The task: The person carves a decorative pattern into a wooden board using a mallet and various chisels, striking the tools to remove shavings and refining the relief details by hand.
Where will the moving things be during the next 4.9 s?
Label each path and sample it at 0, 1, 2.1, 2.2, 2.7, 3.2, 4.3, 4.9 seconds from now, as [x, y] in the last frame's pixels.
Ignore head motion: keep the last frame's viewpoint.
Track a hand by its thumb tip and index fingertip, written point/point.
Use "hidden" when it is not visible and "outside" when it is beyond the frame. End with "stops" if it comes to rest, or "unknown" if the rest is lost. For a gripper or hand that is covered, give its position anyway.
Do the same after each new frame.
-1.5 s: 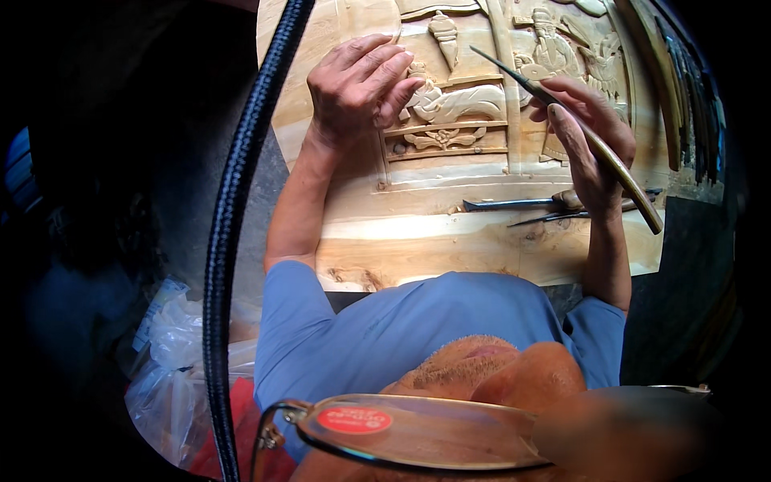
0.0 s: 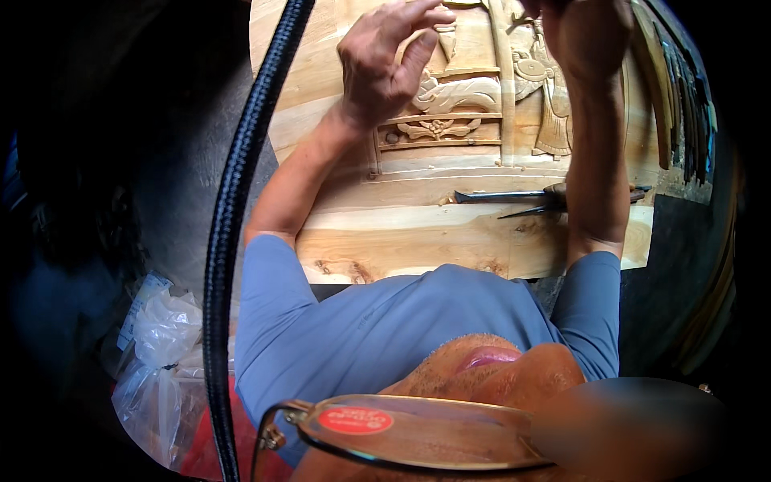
narrow chisel with long brown handle: hidden hidden hidden [492, 14] [481, 14] [464, 18] [606, 34] [578, 72]
left hand: [439, 41]/[444, 12] [416, 9]/outside [405, 9]/outside [413, 16]/outside [432, 20]/[464, 8] [428, 18]/[459, 12] [357, 7]/outside [491, 129]/[486, 75]

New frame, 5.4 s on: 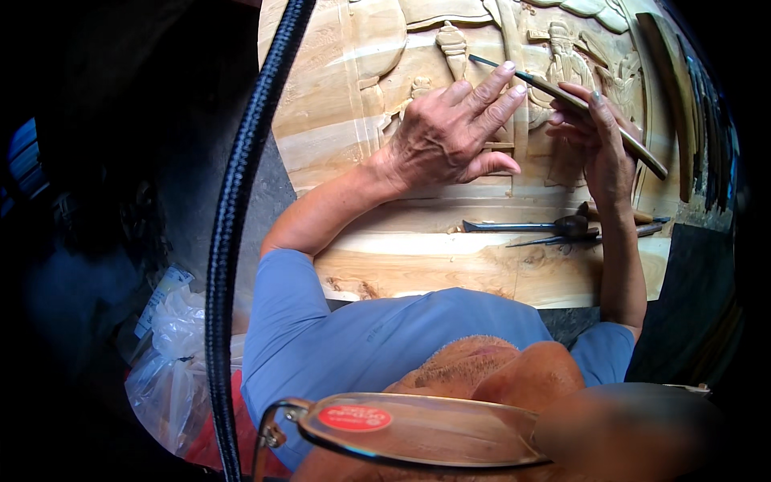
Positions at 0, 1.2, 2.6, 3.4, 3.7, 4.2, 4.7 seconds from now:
narrow chisel with long brown handle: [578, 106] [578, 99] [568, 92] [614, 181] [596, 183] [625, 249] [589, 269]
left hand: [516, 169]/[522, 90] [518, 158]/[518, 70] [510, 157]/[520, 126] [508, 180]/[512, 159] [509, 185]/[512, 165] [506, 207]/[510, 189] [492, 228]/[504, 209]
right hand: [596, 95]/[562, 82] [578, 90]/[550, 68] [579, 92]/[556, 70] [609, 179]/[620, 157] [597, 180]/[605, 157] [627, 215]/[634, 209] [596, 260]/[599, 246]

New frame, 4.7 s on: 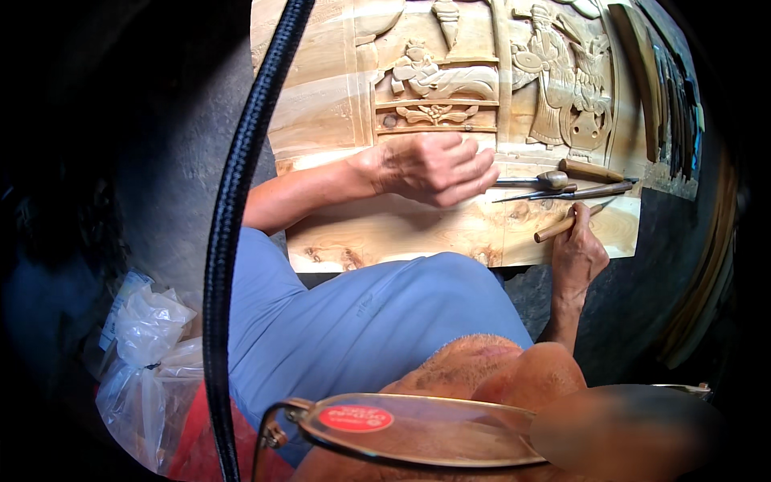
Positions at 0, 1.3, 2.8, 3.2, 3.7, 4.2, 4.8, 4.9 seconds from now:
narrow chisel with long brown handle: [572, 221] [548, 189] stops
long wooden club mallet: [644, 78] [644, 78] [608, 59] [655, 112] [668, 182] [672, 159] [657, 154] [666, 157]
left hand: [480, 183]/[492, 163] [359, 138]/[351, 122] [359, 146]/[361, 133] [356, 147]/[359, 134] [360, 148]/[362, 135] [360, 147]/[360, 134] [363, 150]/[361, 134] [366, 151]/[364, 133]
right hand: [575, 217]/[577, 203] [581, 219]/[581, 207] [600, 70]/[616, 63] [629, 90]/[647, 90] [658, 169]/[666, 176] [670, 155]/[670, 165] [663, 150]/[665, 163] [672, 158]/[674, 168]

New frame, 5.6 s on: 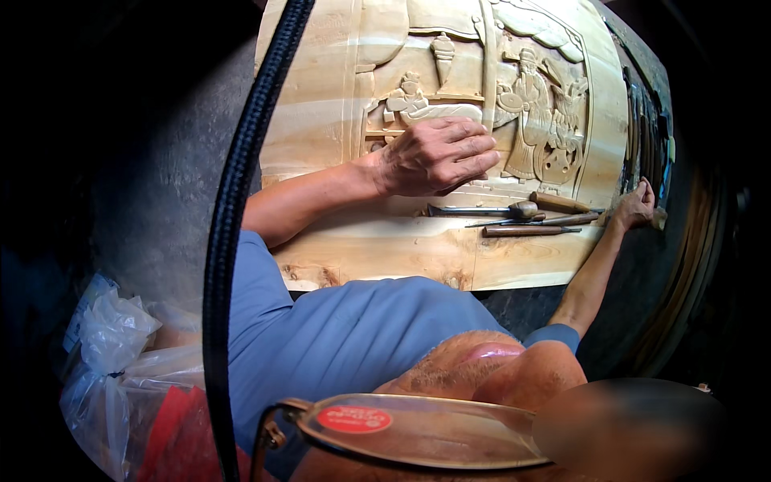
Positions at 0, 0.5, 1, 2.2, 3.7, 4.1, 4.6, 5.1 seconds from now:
wide chisel with bulbous handle: [484, 211] [484, 211] [484, 211] [483, 213] [540, 90] [519, 76] [508, 62] [504, 57]
left hand: [483, 169]/[493, 154] [471, 159]/[482, 145] [465, 160]/[477, 151] [450, 218]/[457, 208] [551, 105]/[575, 85] [527, 78]/[524, 70] [516, 71]/[510, 68] [518, 65]/[515, 58]
right hand: [643, 183]/[643, 179] [649, 192]/[648, 190] [637, 201]/[636, 196] [530, 227]/[537, 214] [577, 119]/[564, 105] [553, 93]/[547, 75] [547, 86]/[540, 68] [550, 79]/[540, 60]

